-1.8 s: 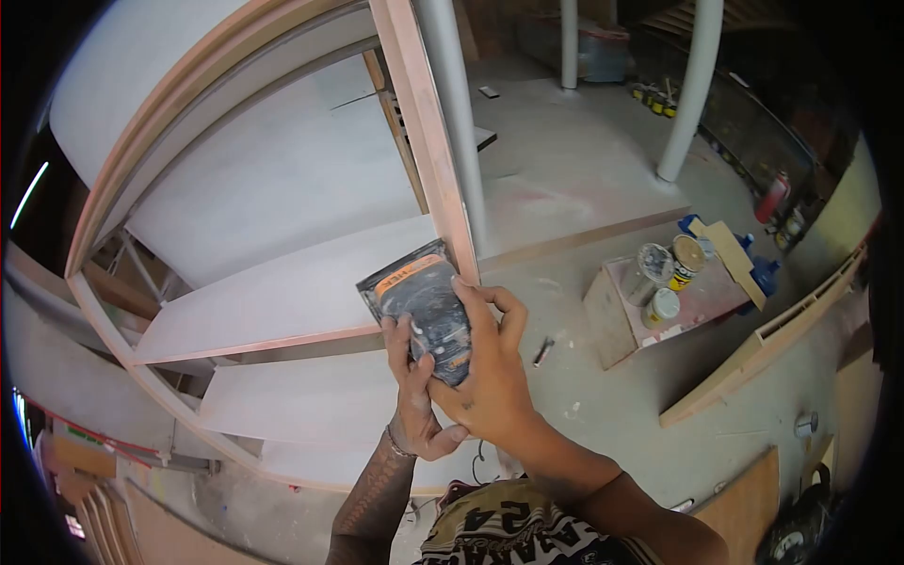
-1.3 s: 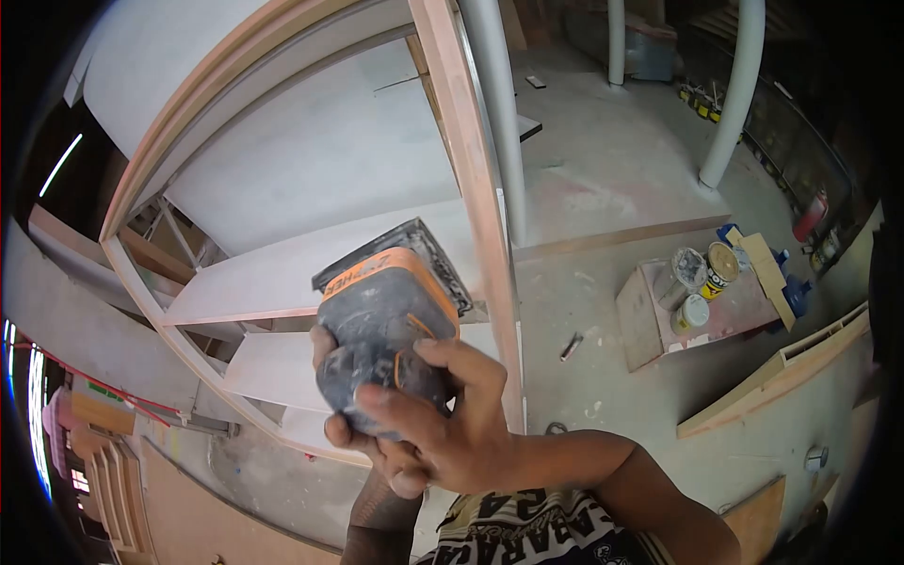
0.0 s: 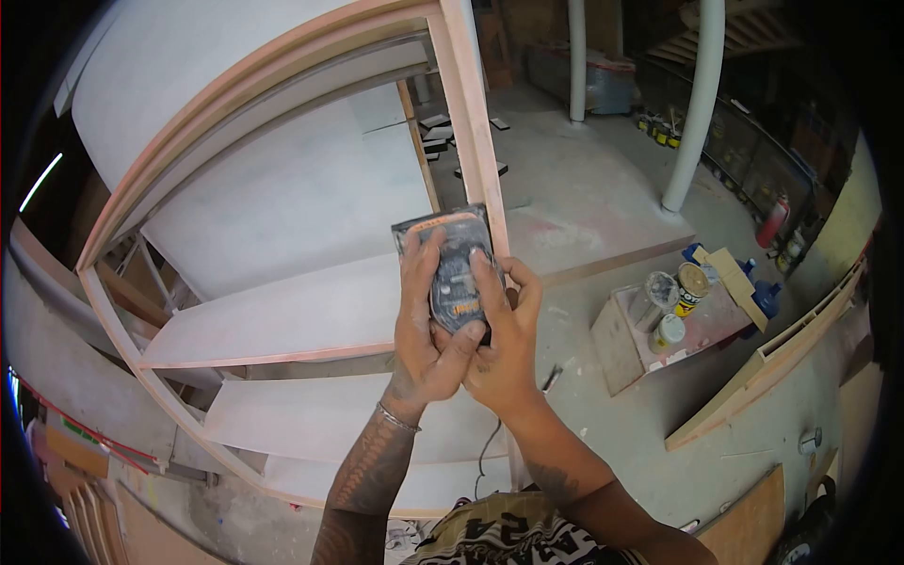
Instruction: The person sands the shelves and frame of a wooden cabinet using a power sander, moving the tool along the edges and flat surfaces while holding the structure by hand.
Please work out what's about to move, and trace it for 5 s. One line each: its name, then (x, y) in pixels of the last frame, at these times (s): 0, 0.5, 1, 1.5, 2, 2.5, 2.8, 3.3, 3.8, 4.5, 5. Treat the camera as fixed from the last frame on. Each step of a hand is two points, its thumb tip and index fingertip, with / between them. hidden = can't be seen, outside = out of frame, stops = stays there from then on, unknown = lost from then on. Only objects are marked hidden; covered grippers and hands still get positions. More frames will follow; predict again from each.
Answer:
dark gray and orange power sander: (452, 271) (441, 246) (459, 277) (442, 167) (415, 46) (417, 20) (414, 34) (416, 96) (430, 175) (402, 43) (406, 27)
left hand: (479, 322)/(436, 247) (456, 274)/(419, 197) (486, 297)/(441, 240) (455, 145)/(414, 105) (413, 7)/outside outside outside (408, 58)/(391, 38) (439, 156)/(404, 115) (407, 6)/outside outside
right hand: (445, 327)/(475, 256) (447, 331)/(487, 247) (474, 366)/(503, 315) (456, 267)/(489, 200) (416, 137)/(457, 79) (411, 101)/(454, 52) (403, 126)/(445, 72) (419, 195)/(463, 126) (437, 276)/(470, 214) (400, 134)/(441, 74) (405, 116)/(448, 58)

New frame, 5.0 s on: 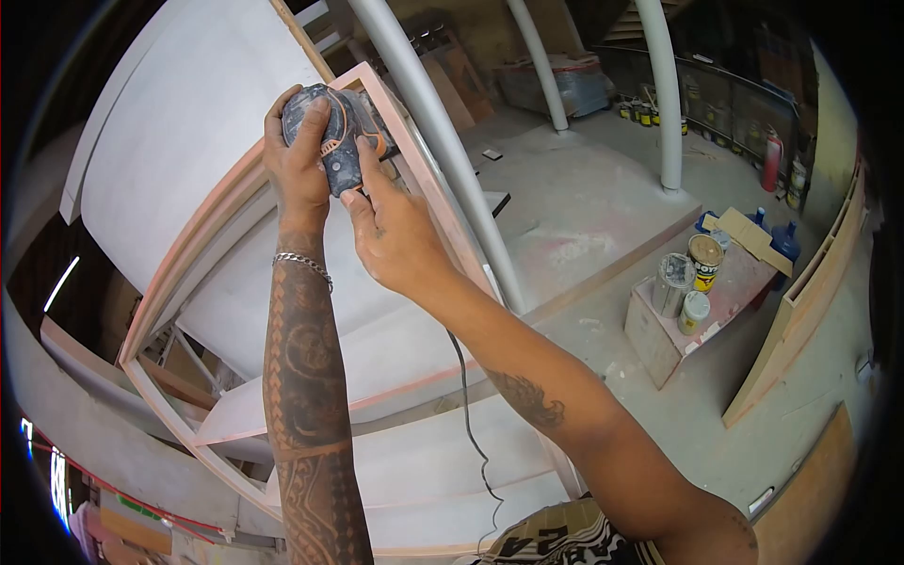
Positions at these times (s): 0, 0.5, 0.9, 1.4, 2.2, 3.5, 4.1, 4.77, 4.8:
dark gray and orange power sander: (331, 129) (358, 193) (407, 272) (425, 307) (448, 347) (361, 204) (326, 131) stops
left hand: (319, 98)/(308, 94) (351, 166)/(333, 149) (415, 270)/(378, 238) (439, 312)/(400, 274) (462, 358)/(422, 317) (355, 182)/(333, 163) (310, 100)/(302, 95) (313, 88)/(302, 82) (312, 89)/(301, 83)
right hand: (350, 201)/(372, 141) (387, 269)/(403, 206) (439, 349)/(448, 295) (457, 369)/(471, 315) (472, 404)/(487, 354) (385, 268)/(400, 202) (341, 178)/(362, 133) (333, 168)/(357, 138) (333, 169)/(356, 141)

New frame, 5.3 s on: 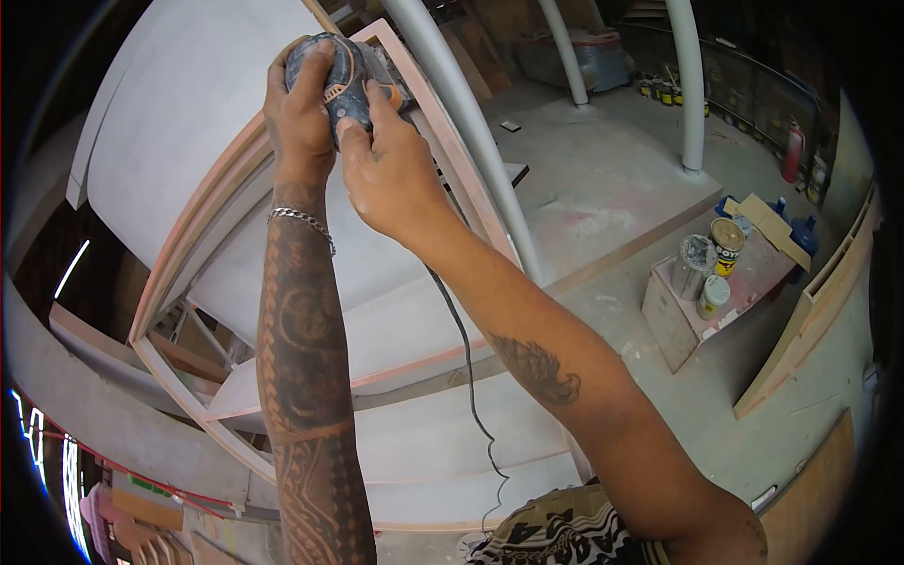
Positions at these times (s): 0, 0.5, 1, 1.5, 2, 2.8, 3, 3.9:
dark gray and orange power sander: (339, 83) (356, 118) (413, 221) (408, 210) (339, 85) (353, 97) (375, 149) (453, 293)
left hand: (325, 46)/(316, 45) (343, 83)/(331, 77) (422, 207)/(386, 177) (415, 197)/(377, 167) (347, 54)/(317, 51) (357, 61)/(332, 57) (390, 121)/(353, 100) (467, 306)/(426, 262)
right hand: (345, 122)/(375, 88) (375, 173)/(395, 132) (443, 288)/(454, 240) (440, 271)/(452, 221) (369, 133)/(376, 98) (381, 145)/(395, 106) (409, 206)/(426, 160) (484, 357)/(498, 299)

